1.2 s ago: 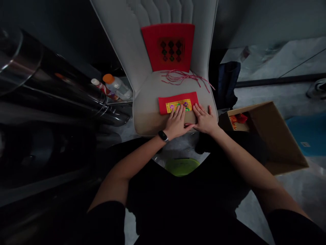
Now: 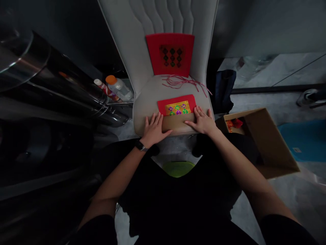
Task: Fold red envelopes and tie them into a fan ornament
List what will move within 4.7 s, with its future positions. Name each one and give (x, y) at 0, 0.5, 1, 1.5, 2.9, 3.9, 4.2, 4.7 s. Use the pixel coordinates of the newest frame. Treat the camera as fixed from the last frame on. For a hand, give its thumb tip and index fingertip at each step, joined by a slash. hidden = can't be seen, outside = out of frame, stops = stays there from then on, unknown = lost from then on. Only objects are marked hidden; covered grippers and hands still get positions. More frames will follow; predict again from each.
left hand: (173, 129)/(164, 113) (181, 127)/(175, 110) (177, 127)/(170, 110) (174, 124)/(167, 110) (173, 126)/(168, 112) (168, 120)/(161, 106) (171, 116)/(160, 98) (162, 107)/(158, 101)
right hand: (187, 121)/(195, 107) (179, 122)/(183, 108) (181, 121)/(187, 107) (183, 117)/(190, 105) (172, 122)/(176, 109) (190, 117)/(193, 109) (189, 108)/(191, 102) (188, 107)/(190, 101)

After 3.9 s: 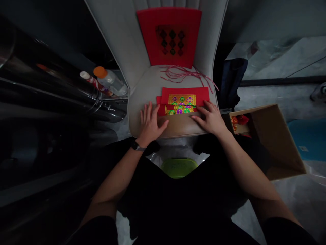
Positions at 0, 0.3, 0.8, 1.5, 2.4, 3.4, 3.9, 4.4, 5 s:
stack of folded red papers with gold foil: (182, 102) (177, 101) (177, 102) (175, 108) (177, 111) (177, 116) (175, 110) (176, 107) (175, 107)
left hand: (167, 121)/(159, 105) (170, 117)/(158, 96) (159, 107)/(156, 98) (158, 111)/(158, 107) (159, 124)/(158, 116) (163, 119)/(160, 115) (164, 116)/(161, 110) (167, 112)/(159, 106) (164, 109)/(157, 107)
right hand: (192, 118)/(196, 108) (191, 108)/(194, 100) (190, 107)/(192, 98) (195, 101)/(200, 97) (194, 114)/(196, 100) (193, 115)/(196, 97) (188, 109)/(191, 104) (186, 106)/(194, 100) (186, 104)/(193, 101)

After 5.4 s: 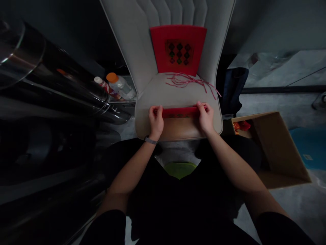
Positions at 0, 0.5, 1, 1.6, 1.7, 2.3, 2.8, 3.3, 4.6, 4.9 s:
single folded red paper with gold foil: hidden hidden hidden hidden hidden hidden hidden (182, 100) (177, 102) (176, 104)
left hand: (159, 106)/(159, 110) (159, 104)/(160, 109) (161, 104)/(162, 111) (156, 104)/(160, 110) (158, 105)/(161, 108) (171, 117)/(166, 105) (173, 120)/(174, 117) (185, 121)/(184, 110) (173, 119)/(173, 114) (170, 118)/(171, 118)
right hand: (199, 102)/(197, 108) (199, 102)/(198, 112) (200, 102)/(199, 112) (198, 104)/(196, 109) (196, 106)/(197, 106) (196, 110)/(200, 104) (201, 104)/(204, 106) (190, 109)/(193, 102) unknown

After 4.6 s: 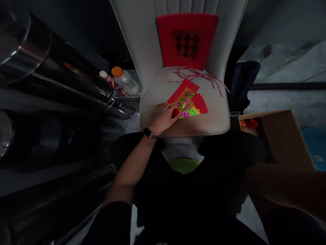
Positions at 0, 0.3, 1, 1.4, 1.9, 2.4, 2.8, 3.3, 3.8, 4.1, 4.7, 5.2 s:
stack of folded red papers with gold foil: (190, 110) (187, 110) (183, 109) (184, 101) stops
single folded red paper with gold foil: (182, 97) (182, 100) (184, 93) (194, 94) (178, 107) (182, 113) stops
left hand: (178, 115)/(178, 110) (175, 114)/(176, 114) (166, 106)/(171, 102) (179, 110)/(178, 99) (167, 97)/(178, 99) (182, 110)/(181, 106) (177, 107)/(178, 106) (176, 107)/(177, 107) (176, 107)/(177, 109) (176, 107)/(176, 109) (176, 109)/(177, 110) (171, 105)/(174, 107)

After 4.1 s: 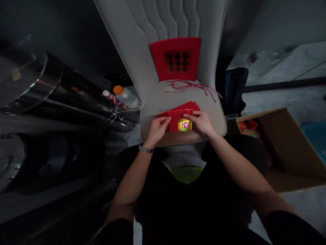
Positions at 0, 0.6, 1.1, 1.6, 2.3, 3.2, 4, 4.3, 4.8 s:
single folded red paper with gold foil: (181, 120) (181, 122) (180, 121) (181, 119) (190, 115) (182, 131) (185, 128) (185, 129) (182, 128)
left hand: (173, 118)/(174, 119) (173, 119)/(175, 120) (169, 116)/(172, 117) (175, 119)/(169, 111) (172, 118)/(169, 111) (177, 122)/(177, 122) (181, 127)/(179, 127) (181, 129)/(179, 129) (178, 125)/(176, 125)
right hand: (184, 115)/(183, 114) (188, 110)/(187, 111) (186, 115)/(188, 107) (188, 110)/(187, 106) (188, 111)/(188, 109) (182, 121)/(180, 119) (186, 114)/(185, 114) (188, 108)/(188, 111) (184, 120)/(185, 120)

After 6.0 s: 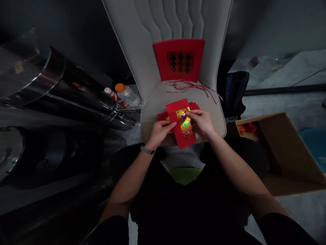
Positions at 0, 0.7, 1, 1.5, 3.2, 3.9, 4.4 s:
single folded red paper with gold foil: (182, 124) (183, 127) (180, 130) (180, 134) (172, 120) (177, 132) (181, 118)
left hand: (177, 123)/(176, 124) (179, 125)/(177, 126) (176, 119)/(177, 117) (179, 123)/(180, 119) (163, 110)/(164, 110) (171, 115)/(175, 116) (168, 113)/(179, 115)
right hand: (186, 113)/(187, 113) (189, 109)/(191, 109) (184, 113)/(187, 113) (183, 111)/(186, 113) (181, 126)/(183, 126) (196, 139)/(185, 118) (185, 117)/(186, 122)

